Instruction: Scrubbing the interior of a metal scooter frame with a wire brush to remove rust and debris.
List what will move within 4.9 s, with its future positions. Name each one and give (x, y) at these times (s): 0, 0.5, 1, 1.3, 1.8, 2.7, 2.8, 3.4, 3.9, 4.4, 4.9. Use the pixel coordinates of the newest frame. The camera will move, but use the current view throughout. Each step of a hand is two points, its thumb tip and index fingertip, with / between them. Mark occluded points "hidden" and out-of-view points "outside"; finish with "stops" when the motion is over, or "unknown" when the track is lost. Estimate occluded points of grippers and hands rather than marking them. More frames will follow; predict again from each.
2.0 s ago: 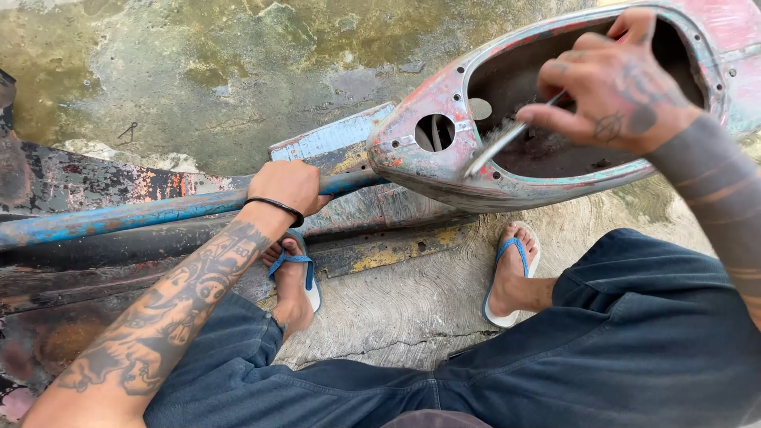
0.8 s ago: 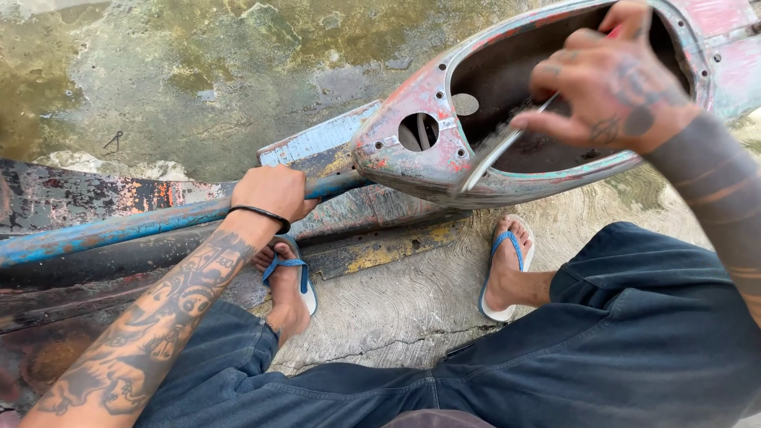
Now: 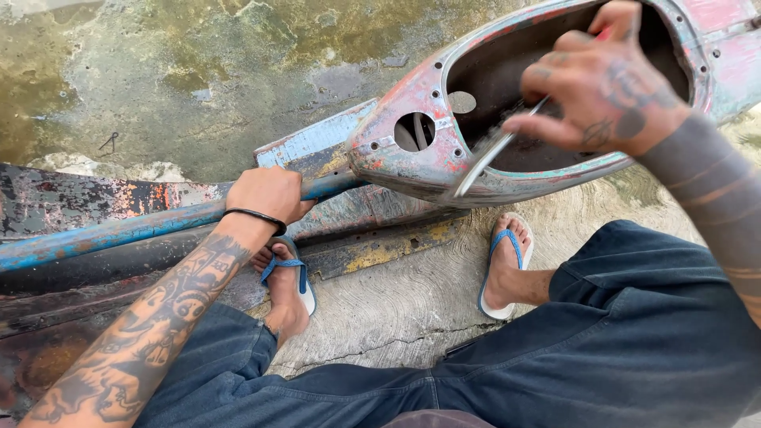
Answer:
wire brush with red handle: (502, 143) (484, 160) (484, 142) (459, 168) (467, 145) (507, 124) (496, 142) (486, 160) (509, 126) (505, 135) (476, 170)
right hand: (503, 127)/(545, 100) (480, 149)/(512, 111) (485, 122)/(521, 101) (456, 154)/(491, 116) (468, 127)/(498, 98) (511, 106)/(550, 90) (496, 128)/(534, 103) (487, 145)/(515, 112) (512, 108)/(552, 92) (506, 118)/(540, 101) (478, 153)/(508, 122)

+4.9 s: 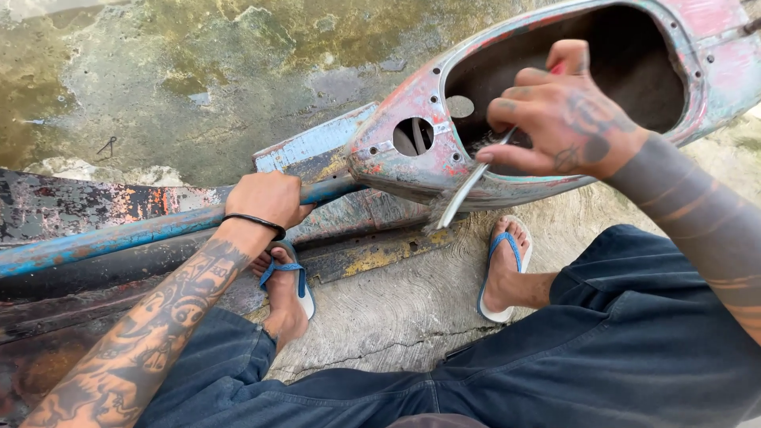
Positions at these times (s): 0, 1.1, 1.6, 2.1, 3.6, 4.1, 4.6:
wire brush with red handle: (476, 176) (492, 145) (467, 179) (463, 171) (449, 185) (456, 172) (468, 160)
right hand: (478, 159)/(507, 128) (494, 127)/(531, 105) (467, 165)/(496, 129) (464, 155)/(490, 116) (449, 171)/(472, 137) (459, 158)/(471, 133) (471, 143)/(484, 114)

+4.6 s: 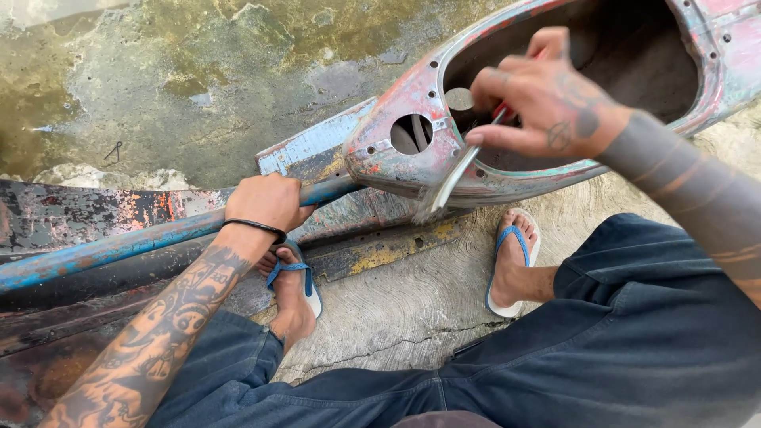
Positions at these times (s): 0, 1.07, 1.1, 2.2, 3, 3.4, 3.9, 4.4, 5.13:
wire brush with red handle: (467, 157) (471, 183) (466, 190) (510, 118) (506, 119) (499, 124) (498, 137) (484, 169) (488, 147)
right hand: (469, 140)/(483, 109) (470, 164)/(489, 123) (463, 177)/(478, 136) (513, 101)/(539, 58) (508, 106)/(533, 63) (499, 111)/(518, 70) (501, 122)/(524, 72) (484, 157)/(495, 105) (488, 132)/(510, 90)

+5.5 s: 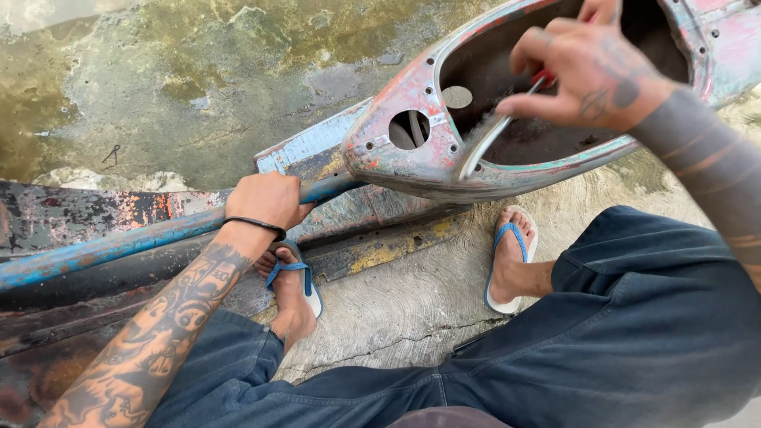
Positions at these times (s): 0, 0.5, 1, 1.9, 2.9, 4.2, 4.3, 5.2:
wire brush with red handle: (498, 127) (480, 171) (469, 168) (464, 135) (462, 146) (460, 190) (460, 184) (481, 155)
right hand: (498, 113)/(522, 75) (479, 160)/(491, 113) (466, 158)/(481, 109) (463, 122)/(479, 85) (462, 130)/(486, 93) (458, 177)/(477, 127) (457, 173)/(473, 117) (484, 141)/(502, 93)

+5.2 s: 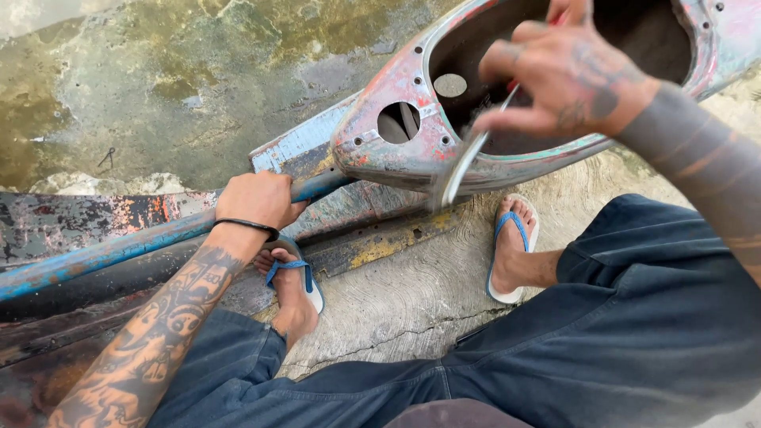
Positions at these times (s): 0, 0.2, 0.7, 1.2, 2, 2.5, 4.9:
wire brush with red handle: (476, 145) (474, 145) (450, 181) (459, 149) (437, 178) (450, 123) (649, 39)
left hand: (306, 202)/(279, 198) (305, 200)/(277, 199) (304, 200)/(276, 198) (304, 202)/(277, 199) (304, 203)/(279, 198) (304, 203)/(279, 196) (419, 164)/(426, 132)
right hand: (477, 131)/(495, 79) (474, 132)/(496, 80) (445, 172)/(445, 83) (463, 133)/(460, 60) (439, 154)/(438, 71) (453, 108)/(472, 33) (696, 63)/(677, 39)

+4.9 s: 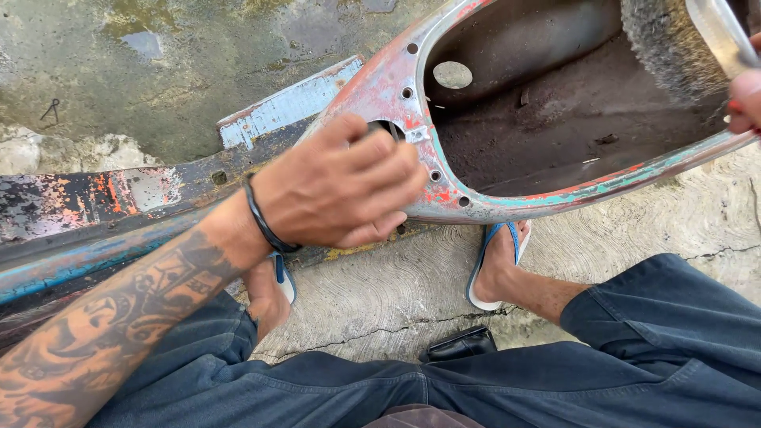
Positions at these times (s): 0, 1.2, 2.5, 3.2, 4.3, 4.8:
wire brush with red handle: (704, 48) (463, 192) (443, 146) (431, 125) (450, 159) (458, 181)
metal scooter frame with peeling paint: (339, 178) (318, 178) stops
left hand: (404, 215)/(417, 173) (365, 225)/(344, 162) (363, 226)/(343, 165) (364, 227)/(344, 163) (362, 229)/(345, 165) (364, 227)/(347, 157)
right hand: (755, 88)/(738, 53) (477, 291)/(487, 225) (447, 252)/(466, 190) (447, 233)/(456, 171) (452, 256)/(471, 196) (456, 276)/(479, 220)

